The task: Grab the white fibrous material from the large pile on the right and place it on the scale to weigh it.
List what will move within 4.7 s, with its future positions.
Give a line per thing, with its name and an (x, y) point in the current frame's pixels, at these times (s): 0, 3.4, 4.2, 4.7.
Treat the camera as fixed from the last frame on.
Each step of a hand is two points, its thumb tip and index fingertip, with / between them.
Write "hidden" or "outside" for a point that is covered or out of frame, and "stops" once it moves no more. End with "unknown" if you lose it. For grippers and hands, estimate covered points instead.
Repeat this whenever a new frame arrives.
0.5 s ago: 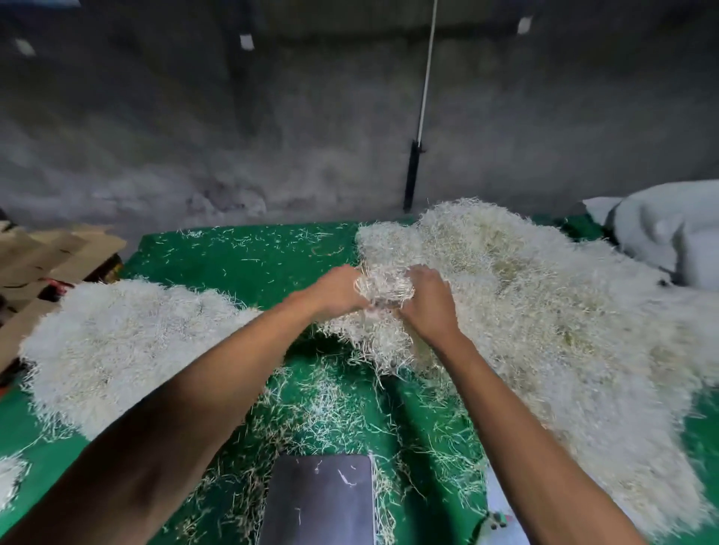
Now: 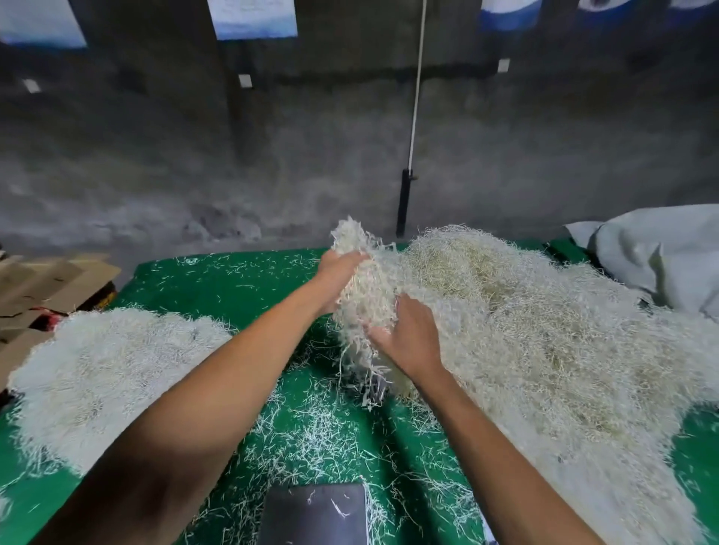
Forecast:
bunch of white fibers: (366, 287) (284, 326) (285, 337) (315, 468)
left hand: (372, 251)/(343, 251) (267, 335)/(214, 341) (281, 352)/(277, 346) (293, 485)/(288, 450)
right hand: (366, 318)/(391, 299) (386, 319)/(402, 341) (277, 347)/(318, 308) (304, 474)/(339, 425)

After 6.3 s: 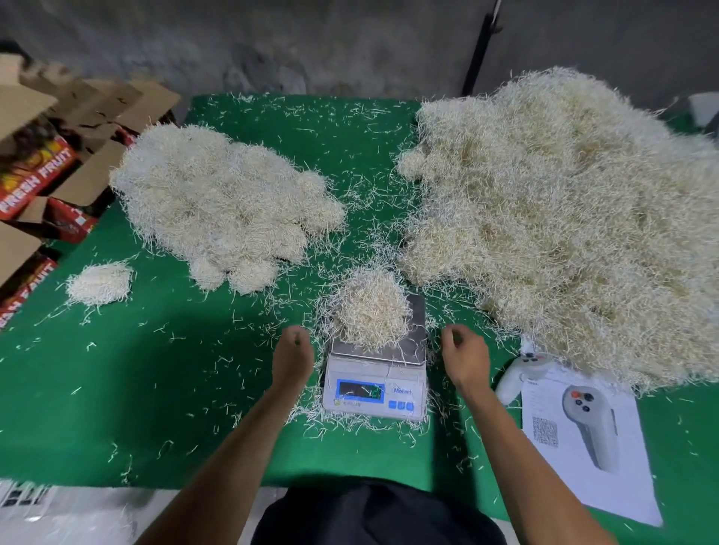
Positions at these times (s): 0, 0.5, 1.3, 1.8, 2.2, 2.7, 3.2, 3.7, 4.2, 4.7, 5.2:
bunch of white fibers: (370, 307) (373, 266) (428, 212) (411, 175) (437, 173) (466, 170) (492, 169) (523, 171) (486, 194) (390, 271) (372, 305)
small tuft of white fibers: hidden hidden hidden hidden (322, 218) (375, 227) (388, 192) (360, 190) (412, 189) (388, 200) (388, 200)
left hand: (303, 334)/(312, 342) (369, 254)/(355, 232) (404, 203)/(375, 212) (394, 174)/(365, 183) (313, 166)/(307, 176) (386, 158)/(381, 193) (403, 154)/(410, 164) (376, 147)/(360, 163) (447, 143)/(450, 132) (383, 242)/(381, 243) (314, 312)/(317, 321)
right hand: (448, 328)/(444, 329) (383, 228)/(407, 248) (469, 174)/(464, 197) unknown

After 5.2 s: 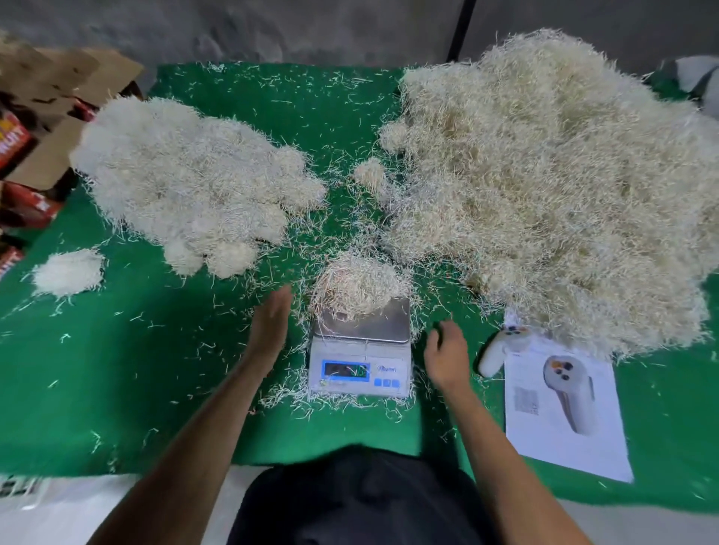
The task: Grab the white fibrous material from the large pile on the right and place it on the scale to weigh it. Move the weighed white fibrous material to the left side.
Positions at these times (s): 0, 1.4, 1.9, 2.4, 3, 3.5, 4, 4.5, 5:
bunch of white fibers: (357, 285) (357, 285) (309, 241) (290, 203) (231, 95) hidden hidden hidden hidden
bunch of white fibers: hidden hidden hidden hidden hidden hidden (390, 249) (400, 226) (409, 132)
left hand: (295, 294)/(299, 303) (312, 274)/(296, 257) (301, 221)/(311, 213) (297, 208)/(304, 209) (226, 162)/(253, 169) (297, 173)/(327, 187) (397, 219)/(392, 210) (401, 174)/(390, 188) (449, 26)/(423, 50)
right hand: (433, 331)/(437, 326) (393, 257)/(404, 255) (305, 216)/(301, 244) (266, 177)/(265, 168) (243, 77)/(240, 92) (356, 207)/(366, 180) (393, 229)/(403, 210) (401, 221)/(416, 190) (426, 177)/(446, 157)

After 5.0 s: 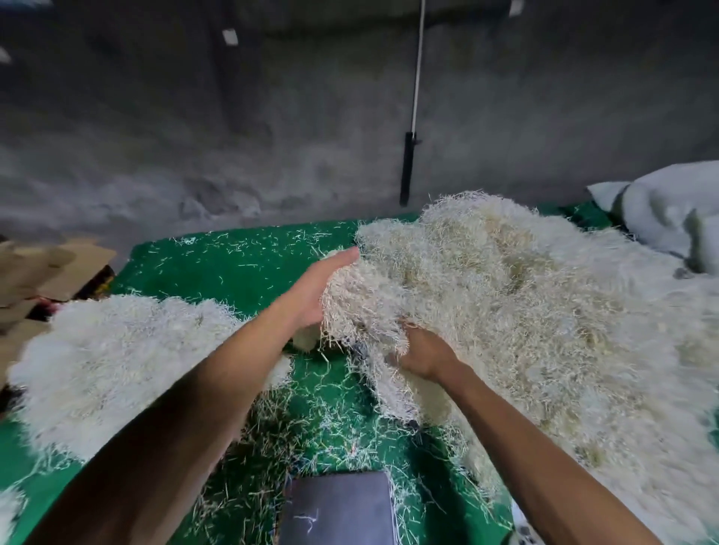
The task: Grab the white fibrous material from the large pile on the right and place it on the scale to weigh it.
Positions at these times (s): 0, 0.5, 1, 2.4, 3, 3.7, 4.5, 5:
small tuft of white fibers: (306, 336) (306, 336) (306, 336) (306, 336) (291, 327) hidden hidden hidden
bunch of white fibers: (362, 306) (344, 266) (370, 230) (340, 517) (340, 517) (340, 517) (340, 517) (341, 510)
left hand: (369, 249)/(355, 254) (343, 233)/(336, 232) (350, 200)/(343, 201) (270, 433)/(267, 437) (276, 383)/(270, 367) (271, 421)/(276, 413) (271, 543)/(273, 528) (274, 527)/(260, 506)
right hand: (384, 356)/(402, 327) (400, 332)/(422, 301) (369, 223)/(336, 238) (327, 381)/(322, 380) (291, 343)/(294, 327) (259, 388)/(262, 385) (371, 506)/(365, 492) (385, 512)/(384, 511)

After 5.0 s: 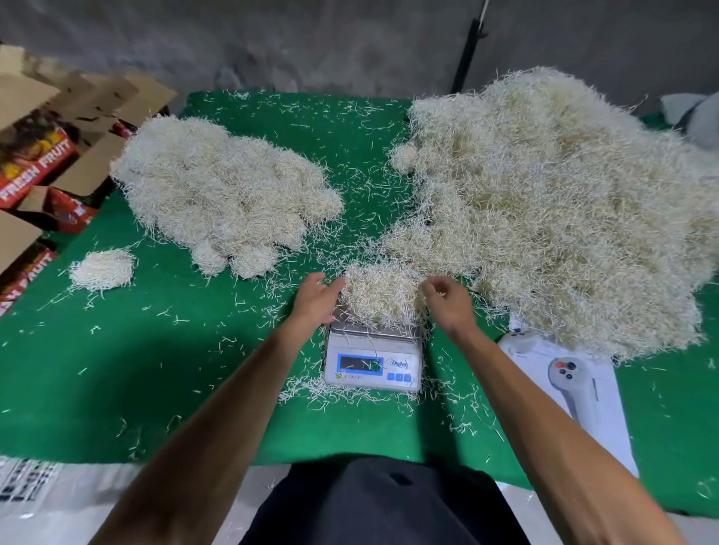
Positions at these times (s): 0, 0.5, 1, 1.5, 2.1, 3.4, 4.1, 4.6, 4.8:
bunch of white fibers: (382, 296) (378, 257) (365, 217) (355, 229) (360, 200) (369, 235) (384, 287) (391, 289) (391, 289)
left hand: (342, 278)/(327, 272) (392, 226)/(353, 236) (368, 187)/(342, 198) (367, 198)/(349, 207) (377, 172)/(349, 171) (380, 198)/(350, 205) (361, 286)/(350, 276) (310, 359)/(309, 331) (310, 361)/(309, 333)
right hand: (425, 283)/(422, 285) (389, 215)/(385, 228) (470, 135)/(460, 143) (468, 140)/(464, 150) (386, 209)/(379, 174) (396, 190)/(398, 177) (398, 276)/(410, 264) (432, 359)/(439, 334) (431, 362)/(437, 336)

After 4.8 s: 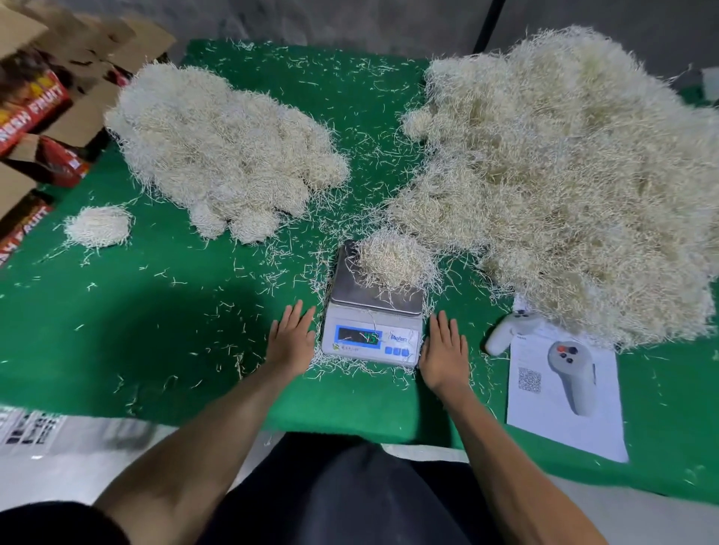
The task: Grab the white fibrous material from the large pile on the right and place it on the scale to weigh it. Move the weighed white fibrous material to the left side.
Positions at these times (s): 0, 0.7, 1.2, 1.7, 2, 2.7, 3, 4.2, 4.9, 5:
bunch of white fibers: (393, 261) (393, 261) (379, 222) (309, 243) (312, 240) (366, 138) (351, 96) (386, 87) (336, 69) (331, 62)
left hand: (308, 329)/(308, 301) (314, 309)/(313, 287) (379, 193)/(403, 216) (313, 208)/(295, 220) (320, 219)/(312, 223) (391, 118)/(363, 142) (379, 44)/(329, 63) (416, 52)/(375, 76) (350, 5)/(334, 44) outside/(329, 31)
right hand: (430, 337)/(438, 312) (438, 311)/(438, 309) (393, 205)/(374, 224) (386, 233)/(381, 216) (373, 249)/(370, 210) (384, 104)/(384, 100) (382, 177)/(378, 163) (412, 23)/(408, 24) (470, 172)/(477, 170) (471, 184)/(486, 184)

